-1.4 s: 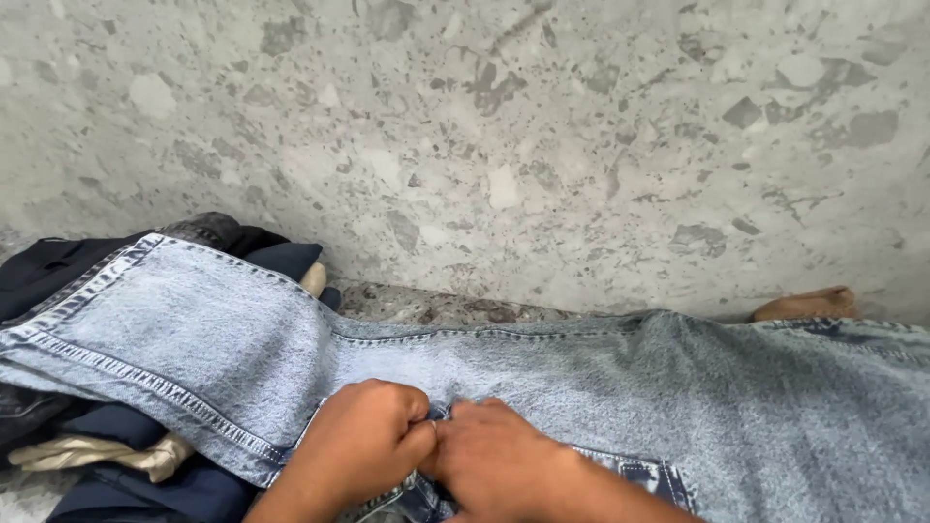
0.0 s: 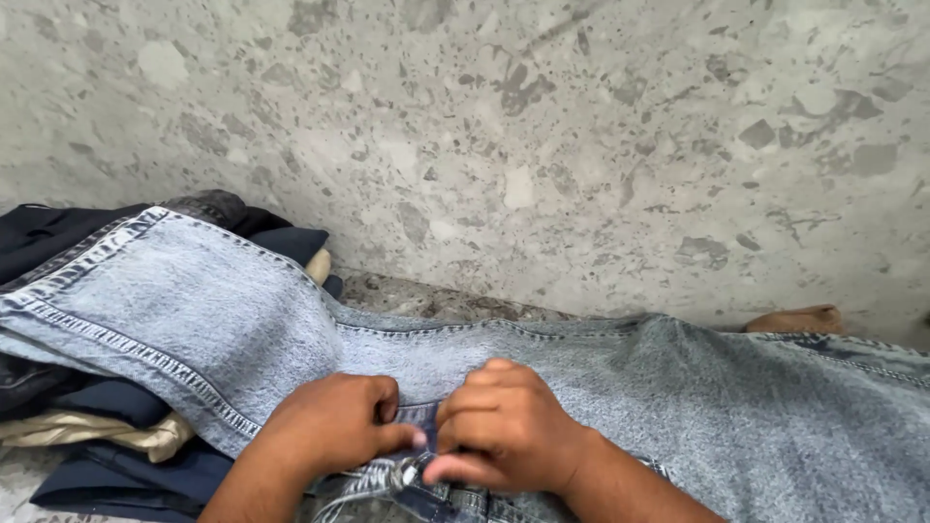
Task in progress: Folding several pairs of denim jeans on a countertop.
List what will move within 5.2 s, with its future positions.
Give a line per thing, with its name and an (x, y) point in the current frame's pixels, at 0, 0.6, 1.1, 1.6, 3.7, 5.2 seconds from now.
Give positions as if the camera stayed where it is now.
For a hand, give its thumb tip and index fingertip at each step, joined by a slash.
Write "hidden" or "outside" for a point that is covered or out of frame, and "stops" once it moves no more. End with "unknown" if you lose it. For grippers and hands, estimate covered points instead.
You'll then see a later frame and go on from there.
light blue denim cargo jeans: (581, 395) (571, 381) (584, 376) (563, 386) (607, 406) (596, 416)
left hand: (424, 432)/(389, 421) (397, 475)/(378, 474) unknown
right hand: (428, 479)/(453, 444) (449, 423)/(445, 409) (454, 440)/(459, 417) (446, 429)/(445, 393) (627, 433)/(601, 391) (620, 437)/(598, 387)

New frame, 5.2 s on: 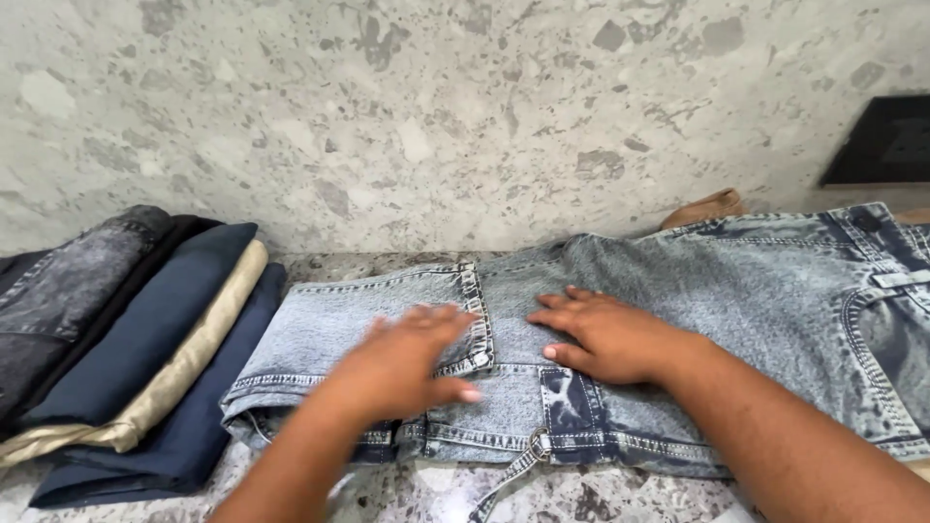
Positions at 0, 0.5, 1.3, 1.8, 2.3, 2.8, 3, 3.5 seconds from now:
light blue denim cargo jeans: (523, 341) (527, 306) (508, 345) (509, 361) (499, 359) (501, 320) (491, 323) (493, 329)
left hand: (472, 396)/(465, 309) (287, 414)/(286, 357) (289, 391)/(281, 367) (265, 385)/(254, 369) (317, 395)/(318, 336) (85, 308)/(99, 284) (82, 292)/(83, 250) outside
right hand: (548, 355)/(530, 317) (505, 376)/(493, 344) (523, 305)/(505, 288) (509, 330)/(495, 313) (490, 337)/(479, 322) (473, 402)/(451, 364) (473, 410)/(450, 388) (475, 423)/(444, 398)

